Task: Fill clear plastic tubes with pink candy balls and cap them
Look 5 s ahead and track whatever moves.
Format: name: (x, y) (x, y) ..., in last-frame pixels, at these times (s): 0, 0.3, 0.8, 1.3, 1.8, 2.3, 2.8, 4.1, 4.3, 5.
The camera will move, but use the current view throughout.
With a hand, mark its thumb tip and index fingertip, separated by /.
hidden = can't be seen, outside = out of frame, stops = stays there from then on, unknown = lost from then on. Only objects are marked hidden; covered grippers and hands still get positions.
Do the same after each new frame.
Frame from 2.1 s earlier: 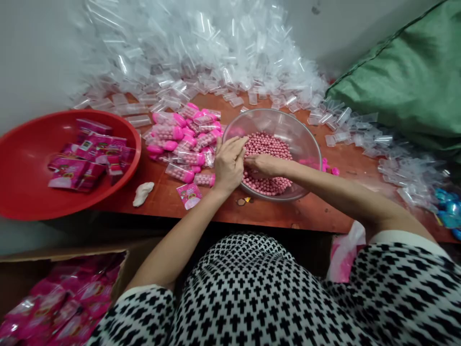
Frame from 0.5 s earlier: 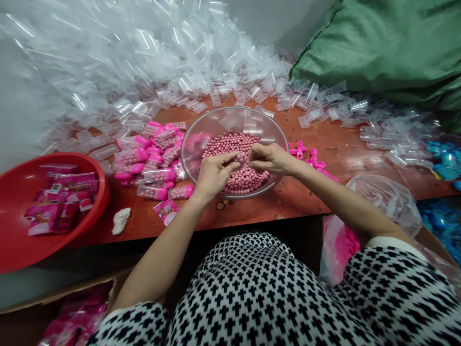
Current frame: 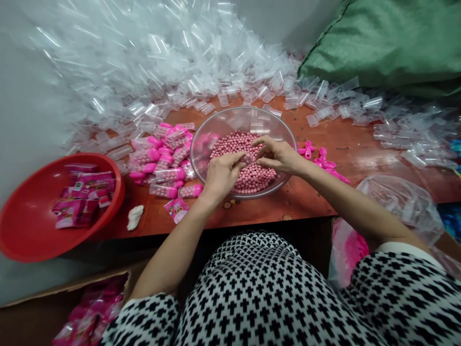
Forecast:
clear plastic tube: (249, 158) (238, 155) (229, 153) (240, 154) (243, 158) (248, 165) (252, 172) (188, 153) (178, 150) hidden
pink flip cap: hidden hidden hidden hidden hidden (257, 161) (259, 169) (194, 146) (184, 142) hidden
left hand: (242, 162)/(248, 154) (235, 158)/(237, 149) (231, 156)/(235, 147) (246, 156)/(239, 148) (250, 157)/(247, 150) (251, 168)/(258, 160) (251, 174)/(260, 170) unknown
right hand: (256, 163)/(252, 152) (258, 157)/(256, 144) (259, 158)/(256, 147) (312, 140)/(306, 139) (309, 149)/(304, 148) (256, 166)/(250, 161) (257, 174)/(260, 177) (301, 115)/(291, 107) (310, 121)/(303, 121) (256, 146)/(253, 147)

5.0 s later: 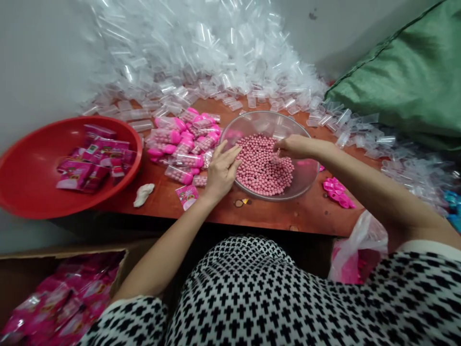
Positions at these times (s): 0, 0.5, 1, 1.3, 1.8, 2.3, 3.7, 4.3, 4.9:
clear plastic tube: (277, 158) (243, 160) (275, 155) (282, 160) (277, 168) (277, 162) (273, 173) (276, 173) (259, 153)
pink flip cap: hidden hidden hidden hidden (339, 165) (321, 168) (282, 170) (291, 171) (281, 140)
left hand: (240, 160)/(243, 148) (231, 153)/(231, 137) (274, 159)/(275, 152) (286, 168)/(284, 161) (282, 172)/(275, 166) (286, 164)/(276, 158) (277, 171)/(282, 170) (281, 174)/(284, 168) (259, 150)/(260, 141)
right hand: (279, 154)/(275, 154) (248, 165)/(247, 161) (281, 163)/(277, 145) (282, 166)/(276, 162) (279, 172)/(280, 170) (320, 164)/(327, 162) (281, 175)/(277, 171) (298, 167)/(279, 168) (330, 126)/(311, 127)

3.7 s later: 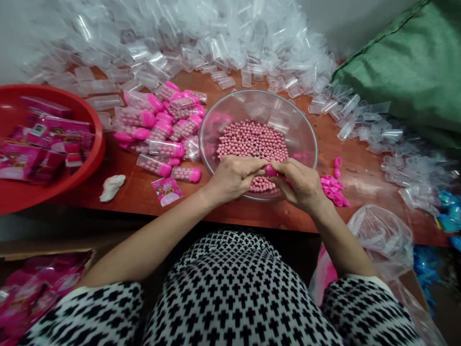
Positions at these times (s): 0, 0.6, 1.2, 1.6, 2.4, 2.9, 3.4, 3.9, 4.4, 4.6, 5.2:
clear plastic tube: (262, 171) (263, 174) (243, 148) (214, 131) (261, 182) (244, 151) hidden hidden hidden hidden hidden
pink flip cap: (271, 170) (280, 175) (268, 134) (223, 115) (280, 182) (263, 139) hidden hidden hidden hidden hidden
clear plastic tube: hidden hidden hidden hidden hidden hidden hidden (295, 158) (281, 154) (248, 167) (257, 151)
left hand: (266, 169)/(273, 168) (270, 175)/(274, 167) (242, 144)/(245, 131) (214, 127)/(213, 121) (265, 183)/(276, 176) (241, 146)/(246, 135) (213, 128)/(210, 105) (293, 167)/(285, 155) (227, 155)/(231, 142) (225, 152)/(230, 142) (256, 160)/(261, 150)
right hand: (271, 175)/(266, 169) (291, 170)/(268, 167) (335, 116)/(311, 116) unknown

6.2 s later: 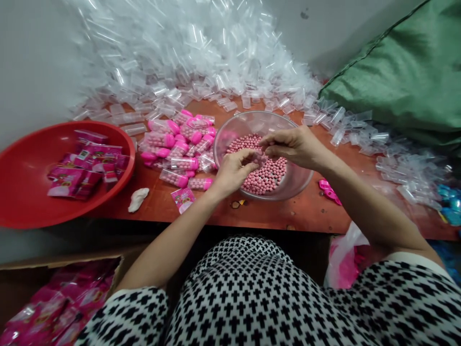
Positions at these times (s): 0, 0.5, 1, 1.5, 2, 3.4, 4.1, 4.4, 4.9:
clear plastic tube: (258, 158) (259, 156) (264, 151) (282, 164) (273, 166) (268, 180) (273, 171) (271, 173) (236, 146)
pink flip cap: hidden hidden hidden (332, 152) (279, 177) (276, 178) (283, 169) (281, 171) (243, 135)
left hand: (259, 165)/(263, 156) (263, 166)/(262, 160) (270, 157)/(267, 150) (288, 165)/(284, 160) (277, 171)/(281, 163) (271, 180)/(281, 175) (276, 173)/(281, 166) (273, 173)/(279, 165) (235, 144)/(237, 133)
right hand: (265, 150)/(261, 149) (258, 150)/(249, 145) (325, 156)/(321, 153) (323, 154)/(325, 149) (278, 169)/(273, 159) (277, 183)/(274, 183) (295, 164)/(280, 160) (284, 168)/(275, 174) (316, 137)/(294, 138)

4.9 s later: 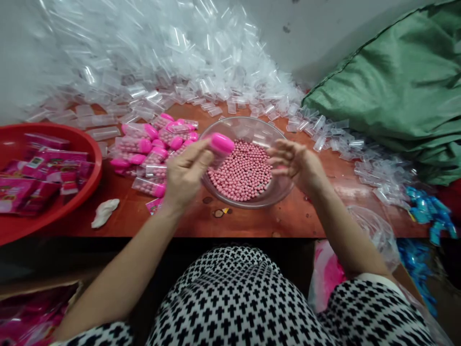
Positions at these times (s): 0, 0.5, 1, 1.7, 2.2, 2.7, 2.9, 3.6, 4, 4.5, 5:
clear plastic tube: hidden hidden (298, 150) (314, 162) (247, 158) (261, 154) (246, 170) (252, 164) (261, 172) (254, 171) (257, 167)
clear plastic tube: hidden hidden (284, 152) (237, 197) (238, 152) stops
left hand: (214, 153)/(216, 141) (194, 147)/(192, 135) (269, 164)/(271, 144) (230, 204)/(231, 199) (243, 168)/(246, 152) (210, 164)/(219, 145) (211, 164)/(220, 150) (252, 174)/(256, 162) (265, 182)/(262, 174) (262, 179)/(254, 171) (263, 174)/(255, 163)
right hand: (295, 146)/(275, 146) (264, 147)/(264, 144) (299, 154)/(299, 143) (317, 160)/(318, 149) (246, 163)/(251, 149) (261, 162)/(256, 160) (246, 172)/(248, 174) (254, 177)/(251, 154) (263, 184)/(262, 172) (254, 178)/(258, 176) (317, 182)/(310, 180)

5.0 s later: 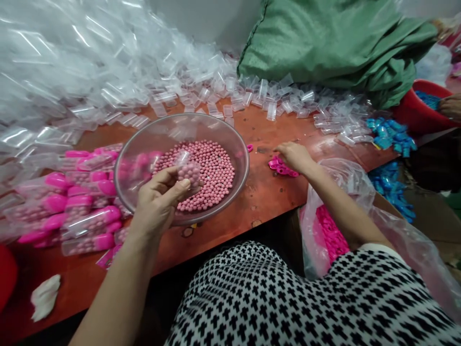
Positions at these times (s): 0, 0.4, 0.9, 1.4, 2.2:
clear plastic tube: (187, 175) (187, 179) (191, 182) (189, 194) (186, 189)
pink flip cap: hidden (277, 158) (200, 174) (198, 188) (197, 180)
left hand: (195, 180)/(187, 169) (177, 170)/(186, 171) (196, 188)/(201, 174) (195, 192)/(201, 185) (189, 190)/(192, 178)
right hand: (279, 154)/(273, 154) (276, 160)/(276, 159) (201, 180)/(192, 167) (202, 194)/(197, 194) (195, 175)/(198, 169)

